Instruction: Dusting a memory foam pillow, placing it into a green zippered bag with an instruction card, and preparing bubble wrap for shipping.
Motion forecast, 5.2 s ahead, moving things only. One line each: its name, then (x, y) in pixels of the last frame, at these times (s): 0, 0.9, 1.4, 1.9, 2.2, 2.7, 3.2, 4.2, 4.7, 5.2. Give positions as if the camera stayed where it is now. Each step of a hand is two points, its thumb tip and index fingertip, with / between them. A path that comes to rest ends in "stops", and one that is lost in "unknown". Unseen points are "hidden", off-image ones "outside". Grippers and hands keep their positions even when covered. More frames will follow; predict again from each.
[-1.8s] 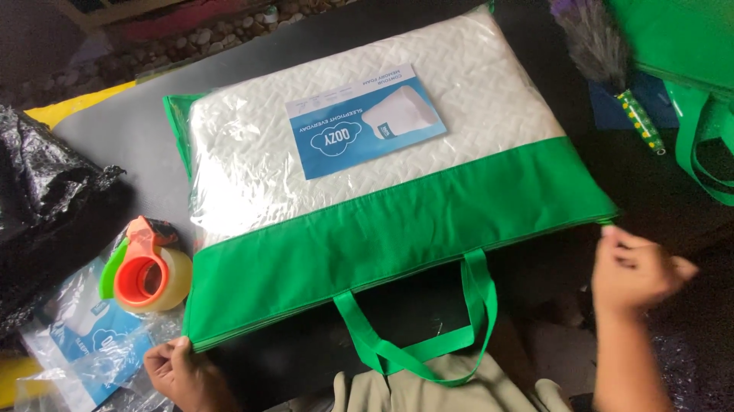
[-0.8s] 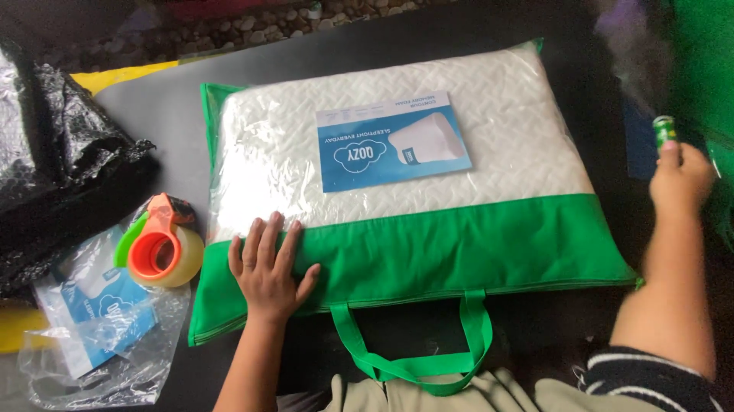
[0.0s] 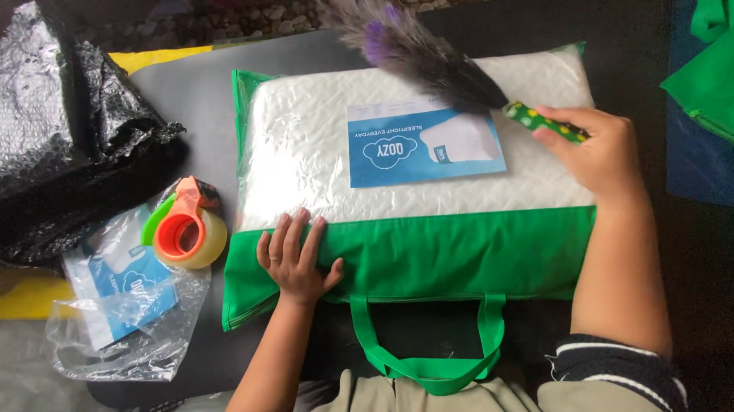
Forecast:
feather duster with green handle: (459, 80) (413, 149) (474, 178) (492, 174) (535, 89) (512, 124) (506, 163) (520, 180) (561, 83) (592, 67)
left hand: (341, 261)/(322, 221) (343, 262)/(323, 225) (339, 261)/(318, 227) (340, 259)/(320, 222) (341, 259)/(322, 220) (341, 259)/(321, 221) (340, 259)/(319, 221) (313, 166)/(294, 128) stops
right hand: (534, 136)/(540, 114) (529, 173)/(533, 158) (619, 199)/(620, 180) (641, 152)/(651, 164) (674, 127)/(680, 157) (672, 131)/(673, 161) (691, 140)/(683, 166) (700, 158)/(698, 173) (712, 144)/(706, 162) (708, 144)/(700, 163)

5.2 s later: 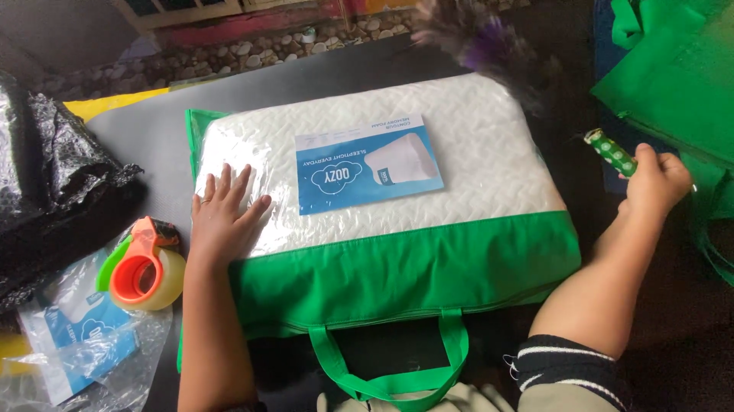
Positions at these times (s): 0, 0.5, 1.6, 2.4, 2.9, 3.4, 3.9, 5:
green zippered bag with white pillow: (378, 208) (378, 208) (382, 218) (365, 179) stops
feather duster with green handle: (530, 82) (569, 85) (588, 68) (588, 68) (599, 110) (522, 117) (357, 101) (408, 86)
left hand: (266, 199)/(250, 167) (229, 201)/(217, 182) (33, 355)/(27, 344) (207, 243)/(184, 235) (211, 263)/(201, 243) (210, 273)/(199, 247) (216, 268)/(205, 245) (215, 268)/(206, 246)
right hand: (643, 143)/(640, 162) (669, 163)/(662, 178) unknown

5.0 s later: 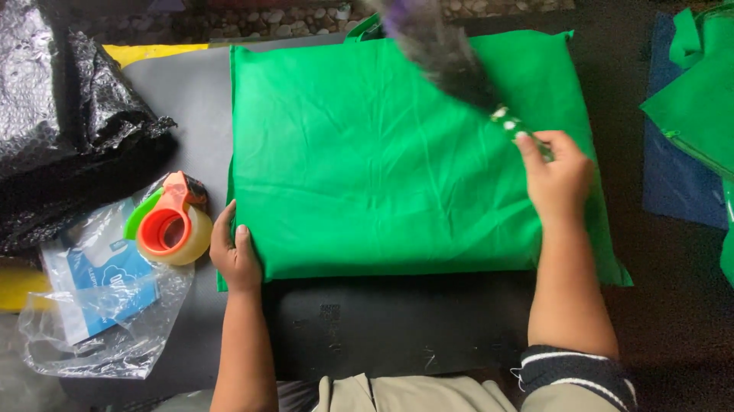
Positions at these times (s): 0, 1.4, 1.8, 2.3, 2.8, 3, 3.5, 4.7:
green zippered bag with white pillow: (413, 158) (413, 158) (413, 158) (413, 158) (413, 158) (413, 158) (413, 158) (531, 157)
feather duster with green handle: (456, 69) (440, 209) (544, 83) (608, 111) (539, 120) (636, 106) (595, 108) (702, 125)
left hand: (240, 225)/(233, 202) (237, 226)/(230, 205) (238, 227)/(230, 205) (234, 227)/(226, 206) (232, 228)/(225, 207) (232, 227)/(226, 206) (234, 226)/(228, 205) (326, 247)/(303, 200)
right hand: (522, 140)/(533, 141) (593, 169)/(597, 174) (637, 143)/(634, 160) (693, 172)/(684, 193) (677, 176)/(676, 196) (706, 170)/(697, 195) (684, 163)/(677, 187) (630, 254)/(671, 224)

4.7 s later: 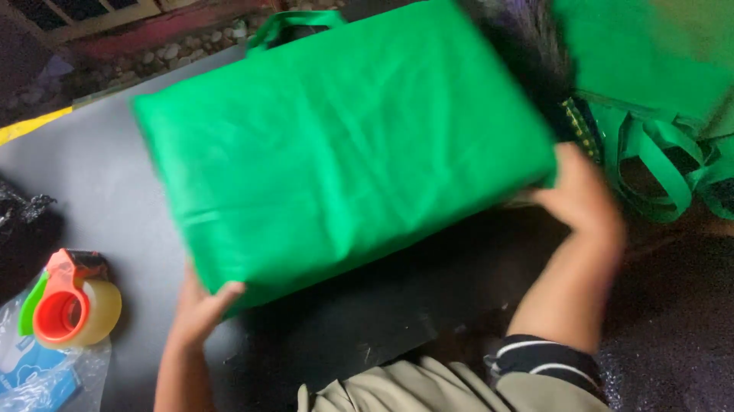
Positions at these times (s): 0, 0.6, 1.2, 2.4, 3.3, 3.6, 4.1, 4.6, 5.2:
green zippered bag with white pillow: (342, 154) (603, 73) (457, 116) stops
black bubble wrap sheet: (18, 217) (18, 217) (18, 217) (18, 217) outside outside (281, 180) (272, 200) (265, 191)
left hand: (240, 282)/(209, 241) (530, 179)/(520, 131) (228, 226)/(226, 219) (140, 224)/(117, 215) outside outside (177, 203)/(168, 197) (198, 229)/(141, 194) (309, 268)/(253, 201)
right hand: (524, 199)/(552, 160) (538, 132)/(582, 71) (403, 170)/(401, 176) (324, 202)/(330, 196) (318, 196)/(328, 193) (318, 177)/(327, 179) (396, 114)/(369, 123) (380, 184)/(369, 141) (368, 218)/(368, 172)

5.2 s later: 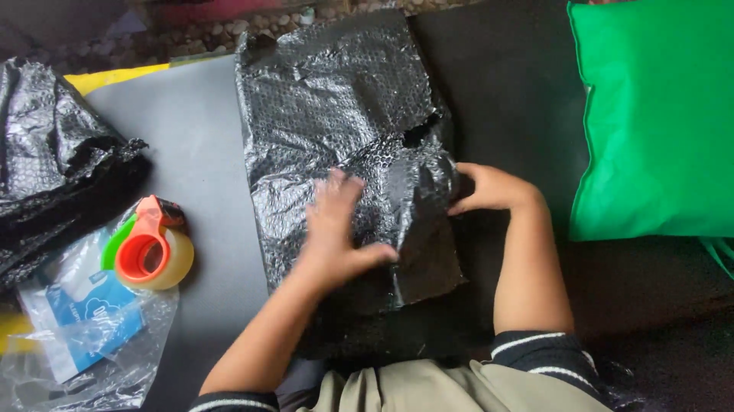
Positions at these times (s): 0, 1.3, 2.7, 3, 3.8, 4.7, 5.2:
black bubble wrap sheet: (346, 172) (221, 178) (228, 204) (228, 205) (269, 206) (245, 195) (236, 191)
left hand: (393, 253)/(350, 178) (61, 266)/(52, 281) (256, 306)/(179, 276) (239, 291)/(191, 271) (135, 251)/(48, 245) outside unknown
right hand: (445, 216)/(446, 172) (429, 207)/(426, 181) (216, 320)/(227, 245) (277, 211)/(239, 195) (539, 155)/(562, 110) (511, 170)/(483, 154) (503, 149)/(503, 146)

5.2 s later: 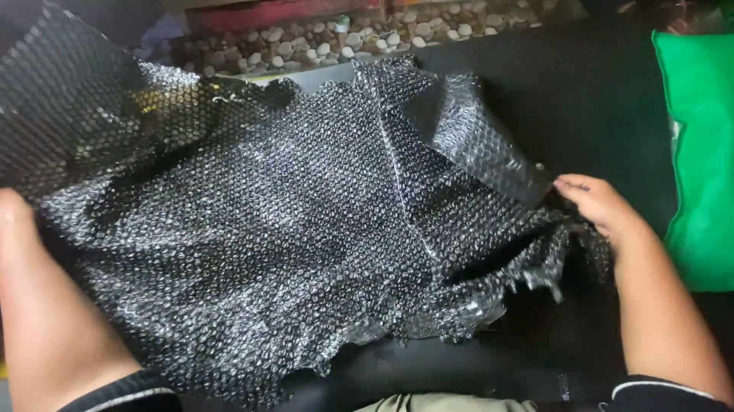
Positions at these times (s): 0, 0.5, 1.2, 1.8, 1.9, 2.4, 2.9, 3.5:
black bubble wrap sheet: (281, 217) (303, 208) (322, 235) (338, 252) (338, 252) (328, 257) (323, 250) (331, 247)
right hand: (557, 184)/(555, 179) (650, 151)/(675, 144) (585, 260)/(557, 246) (638, 242)/(685, 208) (604, 215)/(637, 176) (529, 225)/(513, 203) (631, 228)/(607, 171) (558, 259)/(564, 220)

